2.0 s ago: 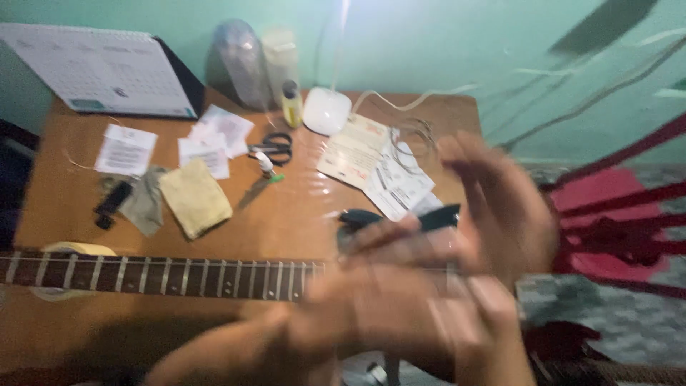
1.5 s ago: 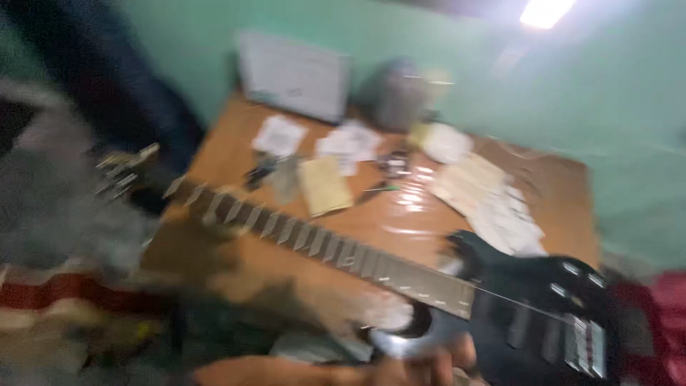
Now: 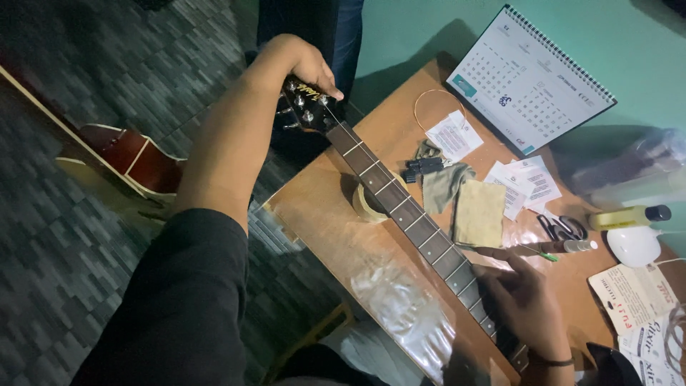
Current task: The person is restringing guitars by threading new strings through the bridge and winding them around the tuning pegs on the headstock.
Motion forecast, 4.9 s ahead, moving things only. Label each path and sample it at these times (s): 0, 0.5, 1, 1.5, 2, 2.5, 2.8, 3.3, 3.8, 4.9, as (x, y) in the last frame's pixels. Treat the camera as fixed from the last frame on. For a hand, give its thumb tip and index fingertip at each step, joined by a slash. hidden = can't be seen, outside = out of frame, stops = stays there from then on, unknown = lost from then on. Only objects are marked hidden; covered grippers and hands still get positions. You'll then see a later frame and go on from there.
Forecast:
chrome tuning peg key: (332, 98) (320, 97) (320, 94) (319, 91) (317, 91) (319, 94) stops
thin metal guitar string: (472, 248) (467, 243) (463, 261) (463, 265) (463, 264) (484, 248) (484, 245) (483, 245) (484, 241) (477, 245)
left hand: (342, 99)/(331, 93) (328, 104)/(320, 72) (330, 76)/(332, 87) (322, 73)/(329, 79) (325, 91)/(312, 76) (326, 92)/(313, 91) (342, 100)/(324, 91) (331, 89)/(321, 96) (330, 90)/(334, 90) (336, 104)/(333, 86)
right hand: (478, 275)/(482, 267) (472, 269)/(475, 259) (466, 269)/(467, 274) (471, 270)/(467, 269) (470, 267)/(466, 274) (479, 265)/(481, 258) (475, 265)/(485, 258) (472, 271)/(482, 254) (474, 266)/(483, 250) (472, 264)/(477, 256)

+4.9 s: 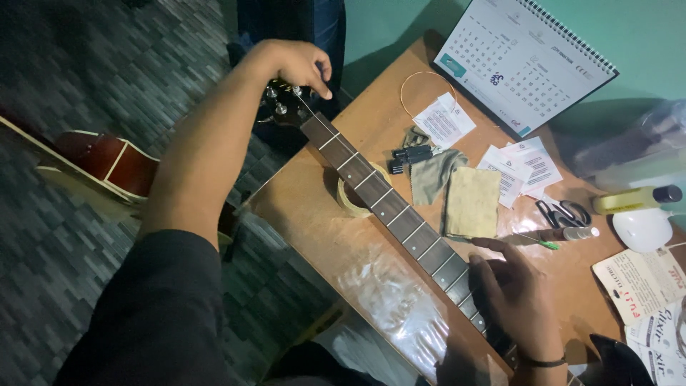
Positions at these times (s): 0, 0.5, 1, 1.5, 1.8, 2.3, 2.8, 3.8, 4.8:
left hand: (329, 95)/(326, 78) (331, 91)/(328, 75) (327, 96)/(326, 77) (321, 92)/(323, 72) (321, 85)/(322, 77) (316, 76)/(322, 70) (316, 79)/(321, 68) (318, 81)/(324, 72) (327, 91)/(325, 78)
right hand: (468, 260)/(474, 252) (467, 263)/(477, 249) (464, 266)/(477, 245) stops

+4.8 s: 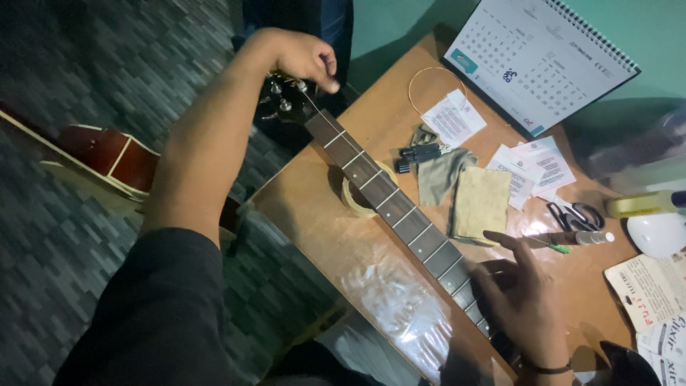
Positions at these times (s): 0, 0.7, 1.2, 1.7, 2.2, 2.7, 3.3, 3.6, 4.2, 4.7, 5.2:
thin metal guitar string: (485, 234) (484, 235) (475, 245) (470, 242) (464, 244) (451, 249) (450, 245) stops
left hand: (332, 86)/(330, 72) (320, 79)/(328, 58) (314, 74)/(306, 70) (347, 71)/(321, 96) (307, 104)/(314, 99) (302, 92)/(301, 85) (296, 82)/(291, 83) (286, 80)/(287, 77) (283, 74)/(283, 83) (296, 83)/(295, 74) (309, 84)/(290, 87)
right hand: (467, 268)/(485, 243) (476, 261)/(483, 245) (477, 256)/(478, 258) (468, 256)/(471, 255) (463, 257)/(466, 253) (456, 259)/(459, 263) (452, 250)/(456, 257) stops

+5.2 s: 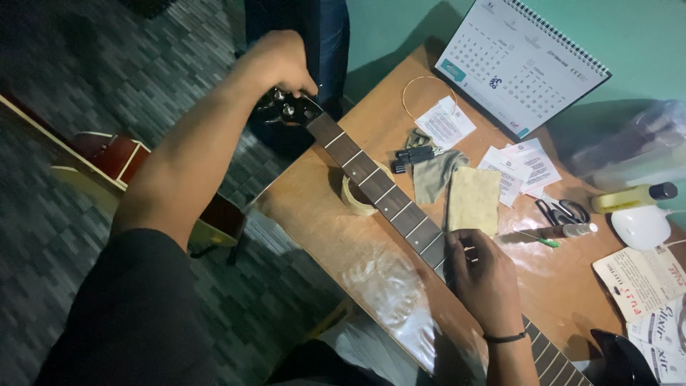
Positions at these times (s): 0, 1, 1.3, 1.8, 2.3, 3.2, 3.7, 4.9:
thin metal guitar string: (450, 234) (444, 243) (430, 220) (313, 99) (317, 103) (317, 106) stops
left hand: (312, 91)/(295, 94) (306, 97)/(314, 88) (311, 90)/(306, 84) (308, 95)/(303, 90) (296, 97)/(295, 89) (302, 106)/(295, 84) stops
right hand: (452, 239)/(450, 245) (386, 169)/(391, 174) (339, 109)/(337, 114) (316, 94)/(322, 97) (309, 76)/(317, 88) (316, 78)/(313, 84) (311, 77)/(312, 85) (307, 76)/(320, 93)

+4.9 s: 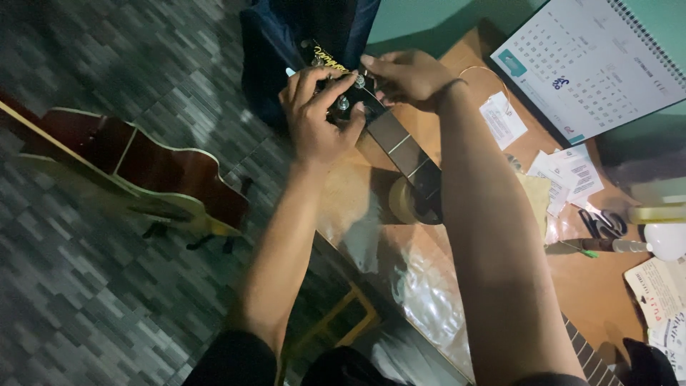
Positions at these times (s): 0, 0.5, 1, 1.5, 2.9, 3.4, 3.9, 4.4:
right hand: (362, 62)/(373, 83) (366, 64)/(379, 80) (360, 67)/(355, 70) (370, 68)/(357, 76) (362, 63)/(373, 80) (366, 65)/(369, 80) (359, 68)/(368, 85) (373, 55)/(362, 70)

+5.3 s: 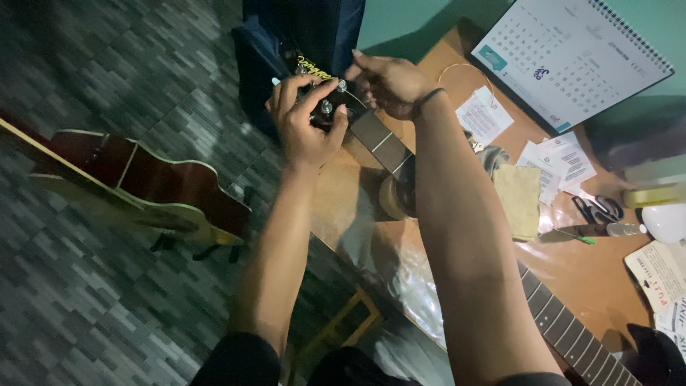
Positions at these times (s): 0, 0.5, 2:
thin metal guitar string: (364, 105) (362, 102) (344, 89)
right hand: (349, 54)/(355, 80) (343, 51)/(357, 85) (344, 82)/(351, 76)

